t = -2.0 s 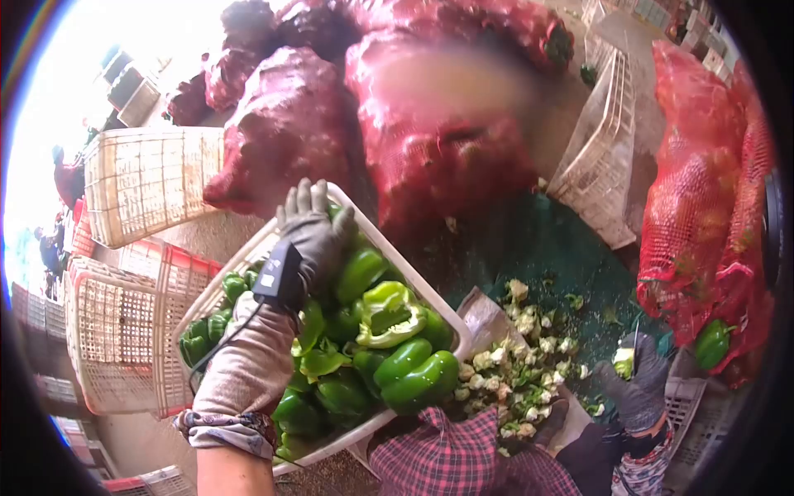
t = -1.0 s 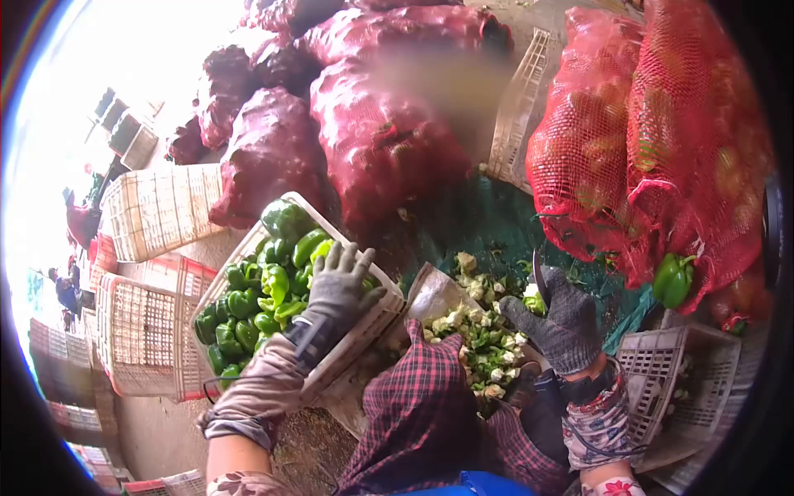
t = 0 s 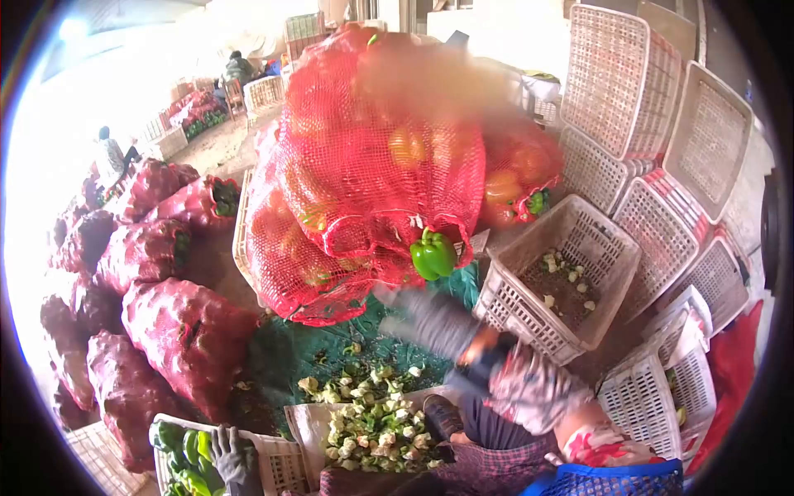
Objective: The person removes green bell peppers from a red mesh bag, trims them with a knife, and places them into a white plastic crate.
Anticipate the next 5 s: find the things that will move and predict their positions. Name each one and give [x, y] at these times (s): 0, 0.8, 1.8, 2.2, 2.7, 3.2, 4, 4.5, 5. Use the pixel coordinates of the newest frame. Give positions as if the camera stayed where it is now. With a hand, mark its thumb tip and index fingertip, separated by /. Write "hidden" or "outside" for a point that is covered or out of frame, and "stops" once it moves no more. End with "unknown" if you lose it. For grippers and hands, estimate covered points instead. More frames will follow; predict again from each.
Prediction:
small knife with wooden handle: [385, 295] [444, 246] outside outside outside outside outside outside hidden
green bell pepper: [433, 255] [409, 266] outside outside outside outside outside outside [306, 493]
left hand: [253, 452]/[232, 431] [420, 269]/[390, 249] unknown
right hand: [391, 329]/[385, 289] [421, 280]/[411, 252] outside outside outside outside outside outside outside

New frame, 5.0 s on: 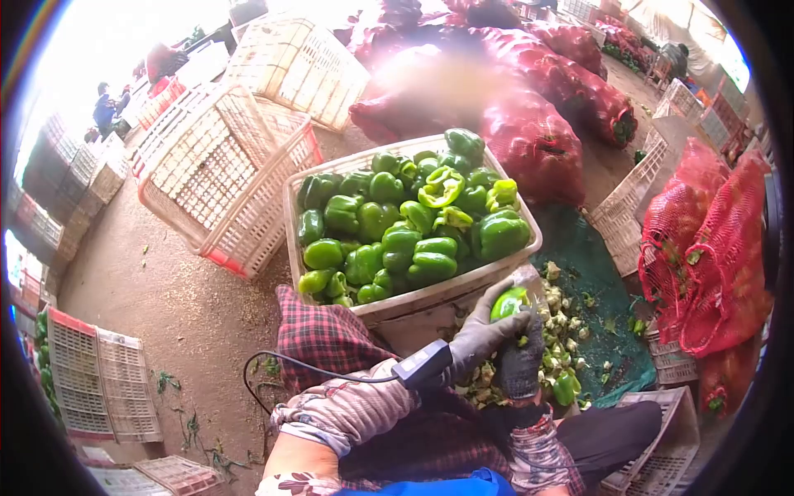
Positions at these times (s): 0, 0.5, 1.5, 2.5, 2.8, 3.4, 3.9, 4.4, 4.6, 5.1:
small knife with wooden handle: hidden hidden [602, 361] [588, 357] [593, 333] [556, 353] [526, 368] hidden hidden hidden
green bell pepper: [510, 306] [514, 340] hidden hidden hidden hidden hidden hidden hidden hidden
green bell pepper: [566, 388] [566, 388] [566, 388] [577, 346] [567, 346] [555, 369] [527, 386] [498, 356] [432, 184] [425, 141]
left hand: [525, 315]/[514, 282] [515, 320]/[510, 314] [362, 230]/[350, 202] [557, 330]/[540, 321] [554, 323]/[559, 316] [544, 345]/[549, 347] [530, 376]/[540, 369] [482, 342]/[507, 348] [410, 184]/[436, 183] [439, 164]/[425, 142]
right hand: [494, 330]/[506, 312] [502, 348]/[503, 332] [633, 319]/[644, 317] [571, 375]/[580, 365] [573, 348]/[568, 346] [528, 385]/[537, 368] [506, 391]/[503, 376] [493, 392]/[506, 357] [531, 360]/[548, 335] [550, 356]/[566, 335]

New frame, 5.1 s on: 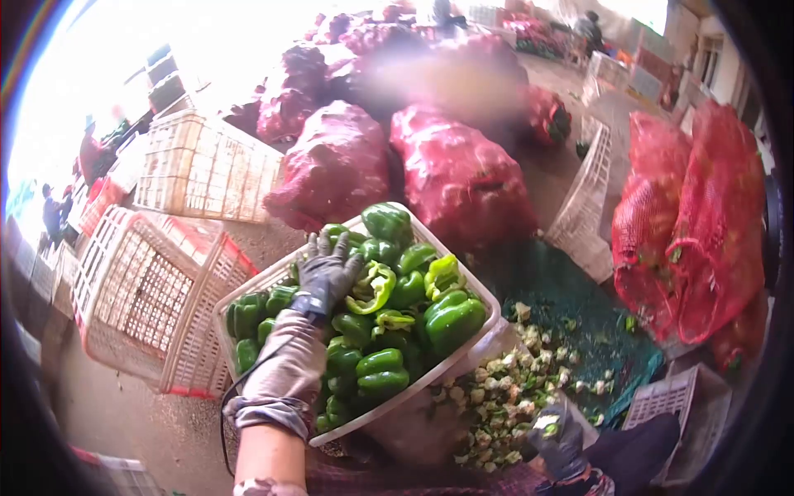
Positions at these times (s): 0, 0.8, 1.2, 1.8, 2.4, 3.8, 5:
small knife with wooden handle: hidden hidden [731, 338] [692, 377] [670, 411] [661, 417] [628, 426]
red mesh bag of peppers: [720, 221] [720, 221] [720, 221] [745, 226] [716, 243] [719, 270] [691, 300]
left hand: [361, 260]/[342, 234] [357, 259]/[353, 233] [409, 227]/[405, 196] [444, 225]/[439, 188] [706, 219]/[680, 197] [645, 271]/[644, 274] [552, 401]/[546, 387]
right hand: [538, 428]/[551, 402] [602, 434]/[621, 392] [715, 320]/[720, 318] [725, 358]/[713, 346] [690, 372]/[686, 370] [689, 374]/[682, 371] [659, 390]/[654, 388]

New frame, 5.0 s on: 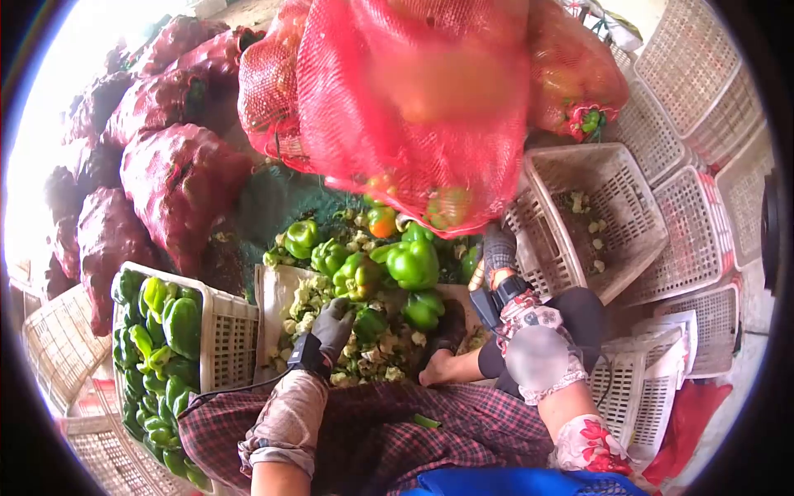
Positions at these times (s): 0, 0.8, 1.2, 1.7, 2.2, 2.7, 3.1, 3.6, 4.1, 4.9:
small knife with wooden handle: [478, 275] [461, 349] [444, 409] [483, 389] [475, 391] [466, 393] [479, 386] [504, 425] [510, 449] [554, 449]
red mesh bag of peppers: [416, 105] [425, 72] stops
large green pepper with orange patch: hidden [357, 288] [417, 340] [464, 384] [386, 388] [420, 422] [448, 415] [457, 446] [543, 407] [566, 399]
left hand: [356, 310]/[344, 299] [357, 289]/[342, 266] [426, 404]/[363, 302] [472, 424]/[421, 345] [366, 424]/[331, 348] [402, 449]/[393, 366] [454, 441]/[433, 396] [434, 457]/[444, 414] [529, 371]/[557, 326] [555, 431]/[556, 380]
right hand: [484, 216]/[479, 216] [388, 279]/[399, 278] [485, 323]/[440, 323] [478, 425]/[468, 409] [444, 419]/[442, 410] [430, 453]/[447, 370] [440, 437]/[462, 367] [476, 473]/[458, 439] [524, 408]/[497, 395] [561, 427]/[574, 355]

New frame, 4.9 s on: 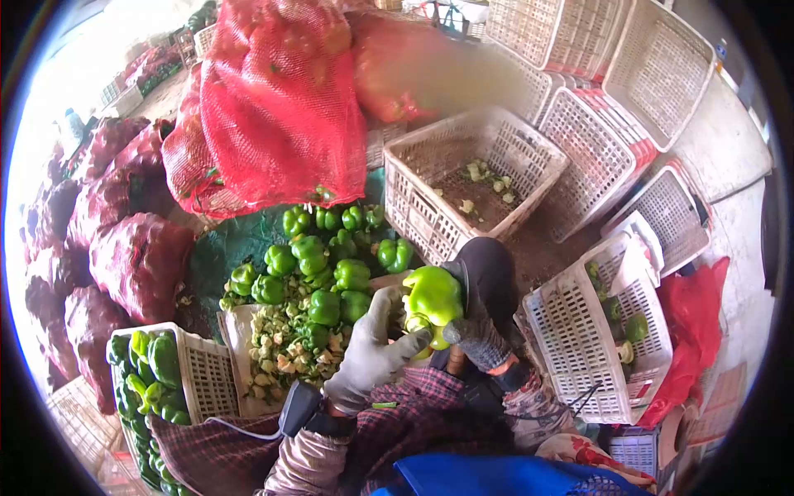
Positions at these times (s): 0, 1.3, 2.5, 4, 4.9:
small knife with wooden handle: [455, 360] hidden hidden [283, 333] hidden
large green pepper with orange patch: [432, 305] [662, 255] hidden hidden hidden
pale pepper core: [413, 326] [283, 296] hidden hidden hidden
green bell pepper: [355, 306] [355, 306] [319, 301] [265, 346] [280, 374]
left hand: [429, 334]/[412, 290] [286, 303]/[282, 277] [304, 344]/[296, 339] [235, 350]/[252, 331] [250, 374]/[259, 346]
right hand: [436, 330]/[433, 270] [660, 265]/[676, 249] [313, 315]/[320, 282] [307, 361]/[289, 355] [304, 377]/[285, 343]

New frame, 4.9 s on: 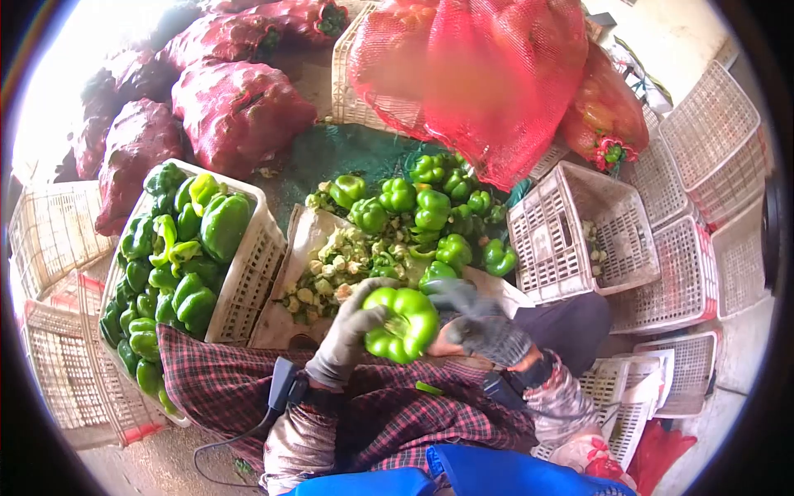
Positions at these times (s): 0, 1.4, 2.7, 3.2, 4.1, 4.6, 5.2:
small knife with wooden handle: hidden [422, 362] [326, 316] [355, 343] [427, 283] [447, 264] [429, 253]
green bell pepper: [399, 324] [333, 323] [299, 305] [342, 348] [139, 304] hidden hidden
green bell pepper: [438, 278] [438, 278] [438, 278] [438, 278] [438, 278] [437, 284] [408, 281]
left hand: [378, 311]/[391, 282] [307, 315]/[345, 291] [294, 320]/[292, 283] [341, 338]/[348, 314] [148, 292]/[135, 280] [143, 266]/[141, 258] [390, 289]/[364, 269]
right hand: [434, 341]/[430, 295] [410, 307]/[397, 307] [313, 332]/[318, 299] [350, 359]/[343, 341] [375, 337]/[369, 302] [428, 295]/[440, 267] [414, 286]/[417, 246]

